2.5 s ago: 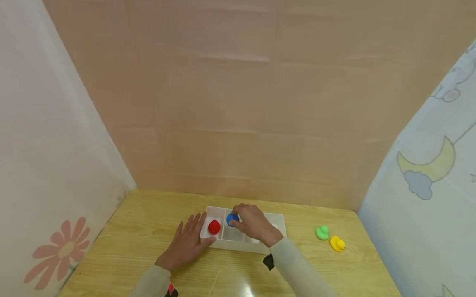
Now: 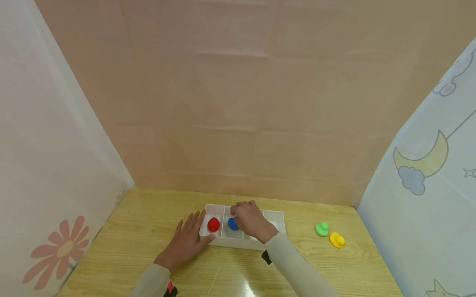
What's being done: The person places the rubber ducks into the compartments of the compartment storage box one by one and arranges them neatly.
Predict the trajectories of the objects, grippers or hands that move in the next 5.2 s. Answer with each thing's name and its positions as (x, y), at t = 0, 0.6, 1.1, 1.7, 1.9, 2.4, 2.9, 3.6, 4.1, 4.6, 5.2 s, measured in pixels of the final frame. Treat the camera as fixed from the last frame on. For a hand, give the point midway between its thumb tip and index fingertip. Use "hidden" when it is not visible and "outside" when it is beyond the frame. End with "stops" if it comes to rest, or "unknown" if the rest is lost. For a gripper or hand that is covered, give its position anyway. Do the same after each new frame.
right hand: (236, 219) (237, 224) (235, 226) (233, 227) (233, 227) (238, 220) (252, 216) (271, 213) (288, 213) (296, 214) (310, 214)

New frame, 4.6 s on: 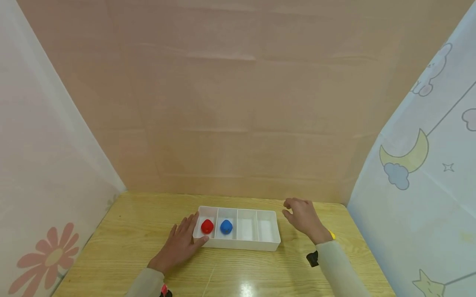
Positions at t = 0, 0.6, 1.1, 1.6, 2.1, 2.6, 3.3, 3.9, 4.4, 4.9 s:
right hand: (288, 213) (302, 212) (310, 214) (319, 218) (326, 223) (332, 228) (334, 233) (332, 236) (334, 237) (335, 238)

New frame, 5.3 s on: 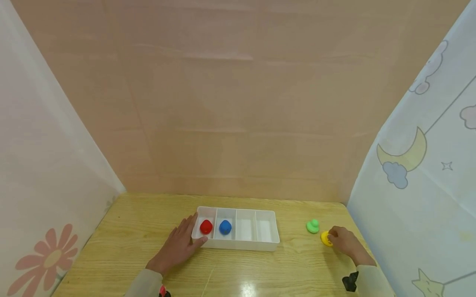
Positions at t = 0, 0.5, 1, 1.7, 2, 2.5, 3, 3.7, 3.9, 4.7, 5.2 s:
yellow rubber duck: (327, 238) (327, 239) (327, 239) (327, 237) (327, 234) (326, 226) (318, 221) (301, 213) (299, 213) (290, 212) (276, 208)
right hand: (335, 240) (335, 241) (335, 241) (335, 240) (335, 237) (333, 229) (324, 223) (306, 216) (304, 216) (294, 215) (280, 213)

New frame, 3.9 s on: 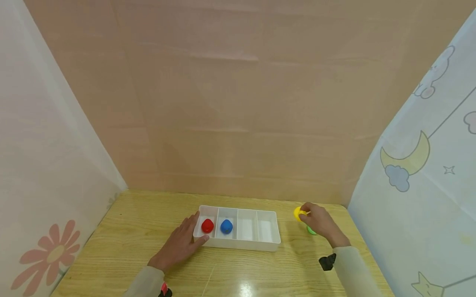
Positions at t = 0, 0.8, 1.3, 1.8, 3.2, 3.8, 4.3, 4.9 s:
yellow rubber duck: (300, 214) (291, 212) (278, 209) (270, 209) (254, 213) (248, 216) (246, 218) (245, 220)
right hand: (305, 216) (295, 216) (282, 213) (274, 213) (257, 216) (251, 221) (249, 223) (248, 224)

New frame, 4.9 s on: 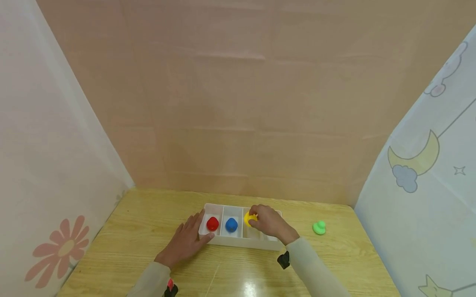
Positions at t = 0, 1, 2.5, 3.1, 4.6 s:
right hand: (252, 222) (252, 224) (257, 229) (255, 231) (300, 212)

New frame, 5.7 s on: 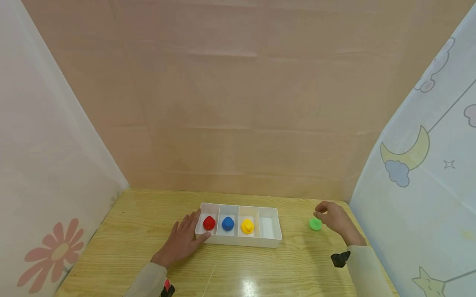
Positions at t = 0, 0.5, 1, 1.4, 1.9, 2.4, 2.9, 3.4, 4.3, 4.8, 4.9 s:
right hand: (320, 215) (325, 219) (324, 220) (324, 221) (323, 222) (322, 223) (321, 223) (321, 223) stops

